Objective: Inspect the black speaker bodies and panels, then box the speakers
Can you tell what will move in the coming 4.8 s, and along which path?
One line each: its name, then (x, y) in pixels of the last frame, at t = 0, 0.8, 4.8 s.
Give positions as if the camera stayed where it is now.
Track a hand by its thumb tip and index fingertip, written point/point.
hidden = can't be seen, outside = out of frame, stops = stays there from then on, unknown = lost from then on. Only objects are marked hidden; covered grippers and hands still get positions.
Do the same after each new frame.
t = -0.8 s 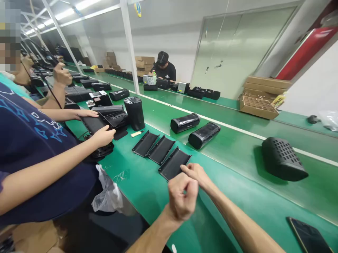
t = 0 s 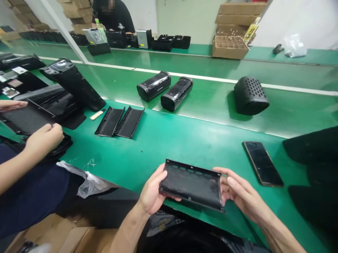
black speaker body: (177, 93) (177, 93) (199, 192)
curved black grille panel: (191, 184) (215, 193) hidden
left hand: (168, 171)/(171, 163) (183, 185)/(173, 174) (178, 204)/(194, 167)
right hand: (221, 175)/(211, 168) (232, 180)/(220, 177) unknown

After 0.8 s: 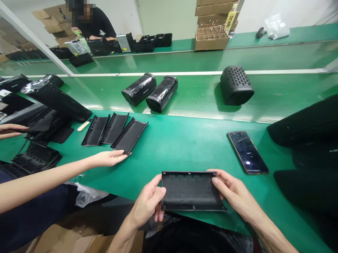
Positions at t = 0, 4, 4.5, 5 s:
black speaker body: (162, 93) (171, 192) (167, 188) (174, 185)
left hand: (166, 186)/(162, 175) (148, 207)/(169, 168) (148, 201)/(171, 167) (151, 195)/(171, 164)

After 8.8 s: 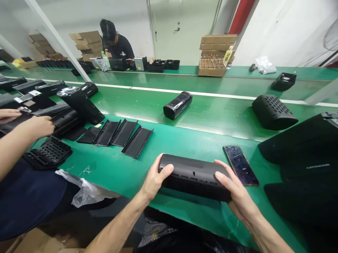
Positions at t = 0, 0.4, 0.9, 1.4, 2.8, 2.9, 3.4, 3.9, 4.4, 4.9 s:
black speaker body: (194, 178) (195, 174) (194, 172) (198, 166) (236, 108) stops
curved black grille panel: hidden (194, 178) (193, 174) (195, 166) hidden hidden hidden hidden hidden hidden
curved black grille panel: (137, 141) (137, 141) (137, 141) (137, 141) (137, 141) (137, 141) (155, 143) (180, 188) (192, 187) (195, 190)
left hand: (167, 164)/(165, 154) (167, 155)/(167, 153) (168, 150)/(171, 156) (167, 147)/(172, 153) (182, 164)/(178, 163) (177, 164)/(173, 167) (142, 166)/(144, 168) (162, 172)/(168, 168) (170, 177)/(173, 177) (172, 185)/(168, 187)
right hand: (217, 168)/(214, 160) (216, 168)/(212, 160) (214, 163)/(211, 161) (214, 158)/(208, 163) unknown

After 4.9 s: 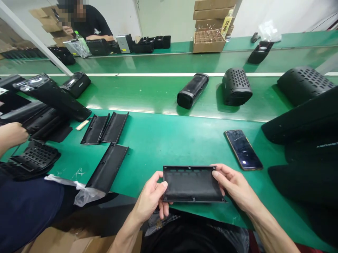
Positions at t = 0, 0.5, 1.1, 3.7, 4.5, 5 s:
black speaker body: (193, 90) (193, 90) (193, 90) hidden (150, 196) (154, 192)
curved black grille panel: (192, 184) (193, 184) (193, 185) (133, 198) hidden hidden
left hand: (168, 181)/(166, 182) (168, 183)/(166, 183) (169, 186)/(167, 182) (126, 193)/(146, 169) (149, 196)/(167, 157) (152, 188)/(169, 159)

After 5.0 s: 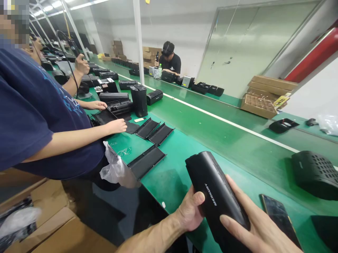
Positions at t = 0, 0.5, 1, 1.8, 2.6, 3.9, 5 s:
black speaker body: (218, 199) (216, 190) (231, 204) (251, 205) (234, 207) (230, 206) (231, 197)
curved black grille panel: hidden hidden hidden hidden hidden (227, 210) (230, 196)
left hand: (203, 197)/(214, 182) (200, 185)/(209, 174) (199, 182)/(193, 154) (202, 187)/(210, 173) (207, 201)/(202, 171) unknown
right hand: (227, 221)/(228, 179) (226, 218)/(242, 182) (254, 235)/(262, 209) unknown

